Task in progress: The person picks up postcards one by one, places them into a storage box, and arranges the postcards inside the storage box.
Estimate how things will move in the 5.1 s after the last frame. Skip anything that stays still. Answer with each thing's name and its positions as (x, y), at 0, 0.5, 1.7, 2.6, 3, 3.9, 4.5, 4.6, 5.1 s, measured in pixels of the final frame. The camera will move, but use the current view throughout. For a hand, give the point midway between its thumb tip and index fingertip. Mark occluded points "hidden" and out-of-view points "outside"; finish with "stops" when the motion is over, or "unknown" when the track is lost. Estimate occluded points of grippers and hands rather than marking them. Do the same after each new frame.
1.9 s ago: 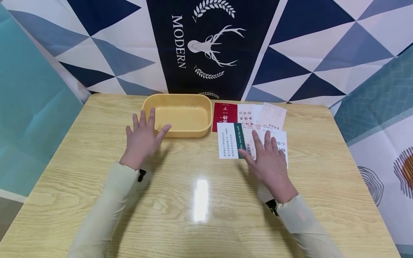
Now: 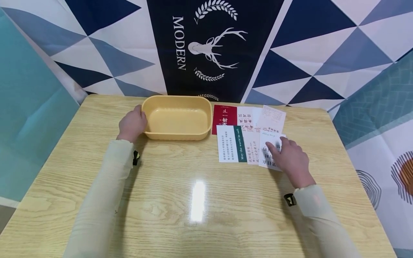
white postcard with dark text: (272, 151) (272, 152) (273, 146) (272, 136) (267, 131) (236, 114) (210, 112) (208, 111) (199, 111)
right hand: (282, 141) (286, 145) (289, 138) (290, 123) (283, 117) (245, 99) (216, 97) (213, 97) (203, 97)

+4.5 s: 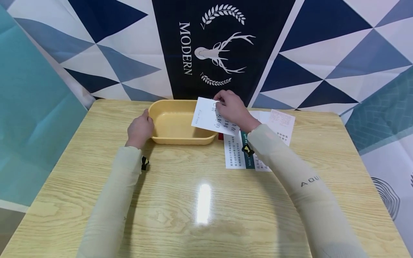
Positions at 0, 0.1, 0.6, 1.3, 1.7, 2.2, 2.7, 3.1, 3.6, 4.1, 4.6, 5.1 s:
white postcard with dark text: (217, 117) (214, 116) (205, 116) (196, 117) (193, 119) (192, 119) (190, 122) (189, 124) (188, 127) stops
right hand: (222, 101) (219, 101) (210, 102) (199, 103) (195, 105) (193, 106) (191, 109) (190, 112) (189, 116) (185, 122) stops

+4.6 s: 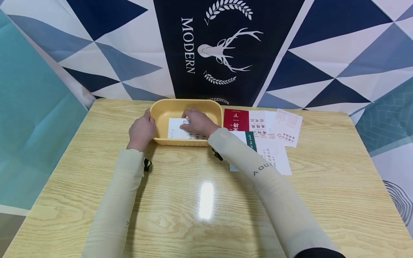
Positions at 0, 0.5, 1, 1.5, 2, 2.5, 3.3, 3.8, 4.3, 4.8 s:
right hand: (188, 123) (189, 125) (190, 127) (192, 122) (201, 120) (207, 117) (221, 115) (233, 117) (248, 120) (264, 125)

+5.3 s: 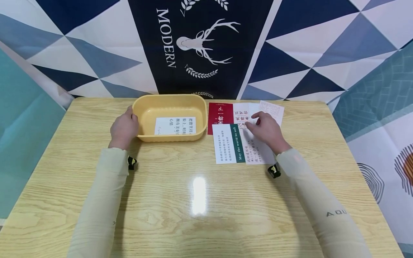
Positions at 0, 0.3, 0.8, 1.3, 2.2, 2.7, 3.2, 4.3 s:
right hand: (257, 121) (263, 124) (267, 130) (265, 135) (267, 131) (268, 126) (274, 125) (276, 121)

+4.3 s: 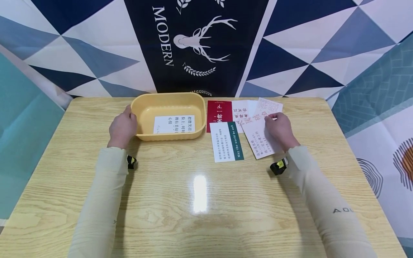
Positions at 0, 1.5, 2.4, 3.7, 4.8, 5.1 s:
pale pink postcard with red text: (259, 136) (257, 121) (241, 117) (225, 113) (211, 113) (207, 113)
right hand: (275, 118) (264, 99) (242, 95) (219, 95) (203, 96) (199, 96)

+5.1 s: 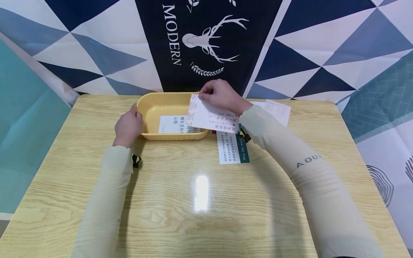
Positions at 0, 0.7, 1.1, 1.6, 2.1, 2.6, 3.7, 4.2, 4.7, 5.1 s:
pale pink postcard with red text: (214, 114) (205, 115) (203, 114) (198, 113) (193, 114) (187, 115) (179, 113) (179, 117) (179, 119) (179, 122)
right hand: (206, 96) (199, 98) (195, 98) (190, 97) (185, 99) (179, 99) (171, 97) (171, 103) (171, 107) (171, 111)

